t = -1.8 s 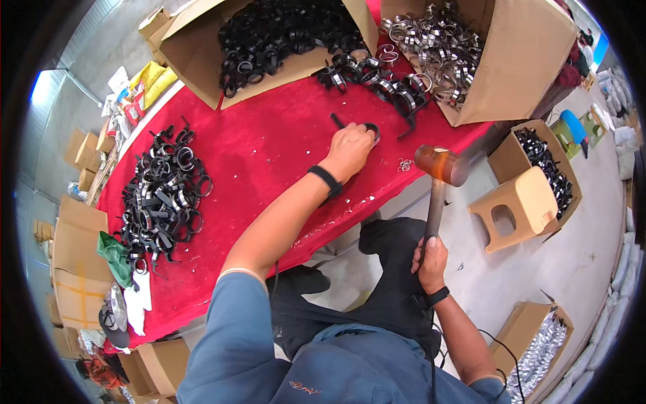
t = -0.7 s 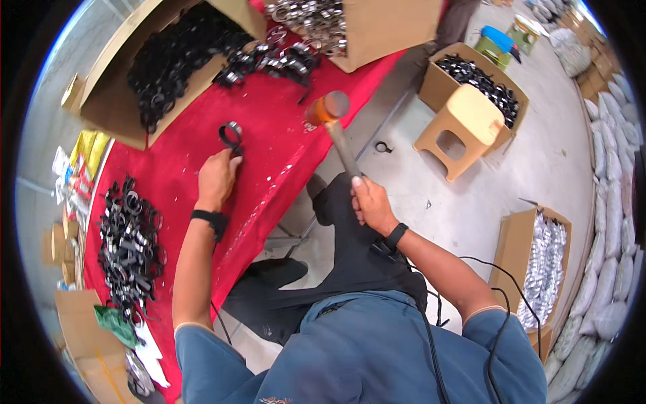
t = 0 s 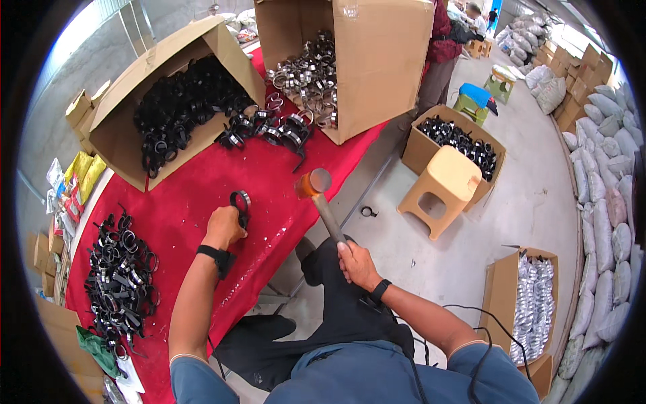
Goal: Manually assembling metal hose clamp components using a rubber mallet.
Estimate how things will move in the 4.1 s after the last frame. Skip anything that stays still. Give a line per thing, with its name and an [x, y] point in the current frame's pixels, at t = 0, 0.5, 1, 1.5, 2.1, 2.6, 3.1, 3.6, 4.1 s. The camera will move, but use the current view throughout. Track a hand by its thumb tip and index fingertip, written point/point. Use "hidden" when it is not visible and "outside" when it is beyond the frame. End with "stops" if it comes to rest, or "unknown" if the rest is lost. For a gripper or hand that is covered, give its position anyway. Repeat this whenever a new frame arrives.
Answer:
orange rubber mallet: [321, 200] [323, 199] [305, 211] [299, 215] [275, 192] [248, 187] [296, 203] [303, 209] [304, 212]
black clamp with metal ring: [240, 203] [234, 244] [255, 258] [259, 251] [260, 250] [264, 247] [259, 261] [210, 282] hidden
left hand: [245, 233]/[234, 223] [243, 257]/[245, 258] [268, 274]/[278, 272] [274, 269]/[280, 269] [274, 265]/[280, 271] [276, 268]/[280, 276] [271, 288]/[275, 277] [223, 302]/[232, 305] [135, 265]/[136, 267]
right hand: [341, 243]/[343, 260] [344, 242]/[346, 258] [336, 246]/[344, 254] [333, 269]/[341, 270] [304, 278]/[318, 263] [296, 218]/[313, 230] [332, 239]/[341, 254] [336, 242]/[345, 254] [333, 244]/[340, 258]

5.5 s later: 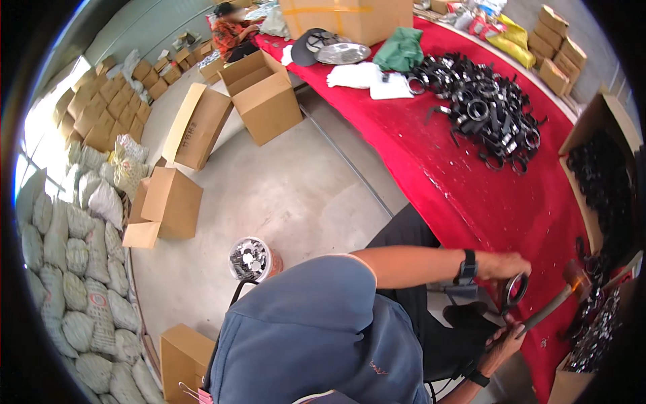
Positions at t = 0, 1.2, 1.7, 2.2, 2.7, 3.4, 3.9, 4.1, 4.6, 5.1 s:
orange rubber mallet: [561, 294] [552, 281] [553, 292] [524, 325] [524, 324] [563, 315] [543, 287] [571, 293] [538, 315] [510, 281]
black clamp with metal ring: [515, 290] [507, 286] [504, 298] [509, 284] [512, 283] [515, 283] [517, 287] [513, 285] [510, 273] [507, 275]
left hand: [527, 268]/[517, 286] [483, 301]/[480, 299] [486, 315]/[477, 317] [493, 300]/[484, 303] [500, 299]/[490, 301] [502, 300]/[491, 301] [502, 301]/[493, 301] [498, 300]/[488, 300] [495, 291]/[487, 293] [494, 289]/[483, 290]
right hand: [522, 322]/[511, 320] [519, 289]/[510, 295] [513, 315]/[504, 319] [476, 345]/[471, 352] [485, 354]/[478, 355] [514, 350]/[515, 351] [525, 335]/[516, 345] [538, 336]/[520, 343] [503, 351]/[489, 356] [496, 328]/[497, 333]

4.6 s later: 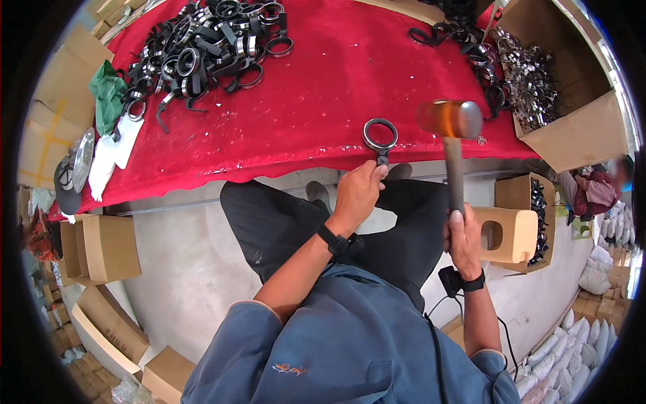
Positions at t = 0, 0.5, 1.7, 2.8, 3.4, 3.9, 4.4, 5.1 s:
orange rubber mallet: [452, 143] [388, 148] [452, 174] [445, 167] [511, 151] [466, 131] [428, 115] [455, 150]
black clamp with metal ring: hidden hidden hidden [377, 141] [382, 137] [386, 138] [393, 140] [357, 125]
left hand: [385, 168]/[381, 174] [383, 165]/[375, 174] [451, 75]/[441, 69] [375, 169]/[371, 171] [387, 165]/[380, 173] [393, 164]/[382, 172] [397, 168]/[387, 175] [359, 160]/[360, 149]
right hand: [456, 210]/[449, 218] [425, 202]/[432, 197] [443, 216]/[432, 226] [434, 218]/[425, 229] [463, 214]/[457, 214] [455, 211]/[461, 206] [468, 185]/[476, 188] [455, 199]/[446, 211]

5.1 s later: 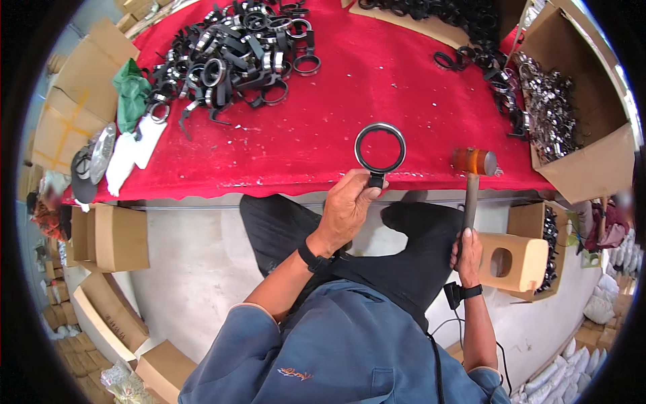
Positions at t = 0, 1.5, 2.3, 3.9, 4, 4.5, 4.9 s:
orange rubber mallet: [472, 179] [462, 180] [466, 201] [489, 184] [521, 199] [450, 171] [509, 121]
black clamp with metal ring: hidden hidden hidden [414, 163] [418, 163] [425, 167] [428, 167]
left hand: [379, 187]/[380, 176] [387, 194]/[392, 184] [494, 126]/[490, 112] [417, 190]/[408, 196] [422, 190]/[410, 199] [426, 192]/[413, 199] [426, 195]/[413, 200]
right hand: [468, 228]/[458, 239] [456, 225]/[450, 237] [457, 240]/[446, 246] [472, 246]/[467, 250] [471, 250]/[470, 249] [466, 240]/[478, 237] [511, 197]/[505, 207]

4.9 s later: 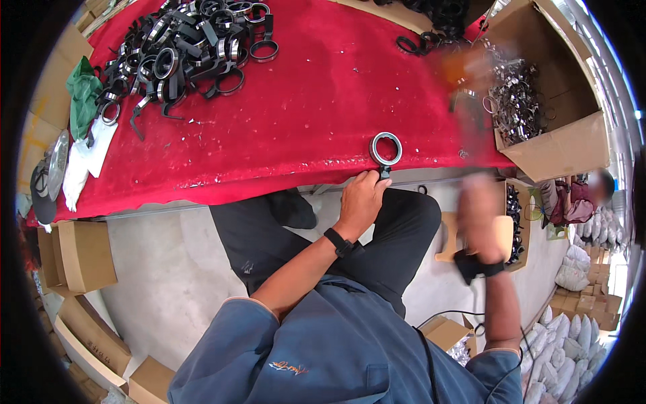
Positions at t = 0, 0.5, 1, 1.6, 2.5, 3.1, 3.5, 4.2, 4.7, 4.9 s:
orange rubber mallet: [470, 101] [445, 155] [432, 162] [443, 168] [501, 188] [407, 142] [415, 126] [474, 163] [434, 171] [436, 175]
black clamp with metal ring: [386, 151] [342, 107] hidden hidden hidden hidden hidden hidden hidden hidden
black clamp with metal ring: hidden hidden hidden [418, 88] [382, 149] [386, 152] [389, 151] [414, 191] outside hidden
left hand: [386, 180]/[373, 186] [333, 143]/[328, 144] [398, 67]/[384, 62] [417, 114]/[409, 110] [381, 178]/[371, 185] [386, 180]/[373, 187] [388, 183]/[377, 188] [388, 193]/[405, 184] [202, 39]/[194, 30] outside
right hand: [476, 175]/[470, 185] [448, 203]/[436, 216] [430, 206]/[419, 217] [433, 210]/[420, 220] [455, 235]/[446, 233] [443, 204]/[449, 215] [437, 188]/[436, 204] [464, 218]/[444, 228] [433, 217]/[420, 228] [430, 218]/[416, 228]

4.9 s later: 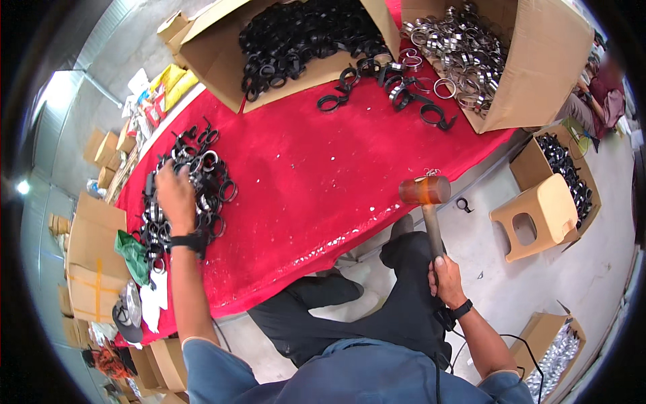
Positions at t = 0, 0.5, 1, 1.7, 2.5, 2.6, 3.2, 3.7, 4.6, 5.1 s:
orange rubber mallet: [428, 207] [433, 210] [428, 175] [361, 178] [395, 229] [415, 188] [402, 162] [354, 193] [422, 190] [408, 205]
black clamp with metal ring: hidden [390, 93] [366, 218] [347, 257] [344, 221] [343, 221] [345, 222] [349, 222] [336, 254] hidden
left hand: [187, 167]/[173, 160] [389, 101]/[378, 97] [348, 202]/[364, 190] [352, 291]/[347, 283] [354, 247]/[357, 245] [354, 245]/[358, 246] [359, 245]/[358, 252] [360, 250]/[356, 257] [317, 260]/[313, 252] [181, 187]/[166, 180]
right hand: [437, 256]/[431, 270] [439, 258]/[432, 272] [420, 252]/[417, 257] [341, 260]/[365, 257] [412, 295]/[423, 288] [433, 282]/[434, 274] [399, 295]/[411, 276] [418, 232]/[432, 234] [439, 247]/[437, 258] [423, 255]/[422, 268]

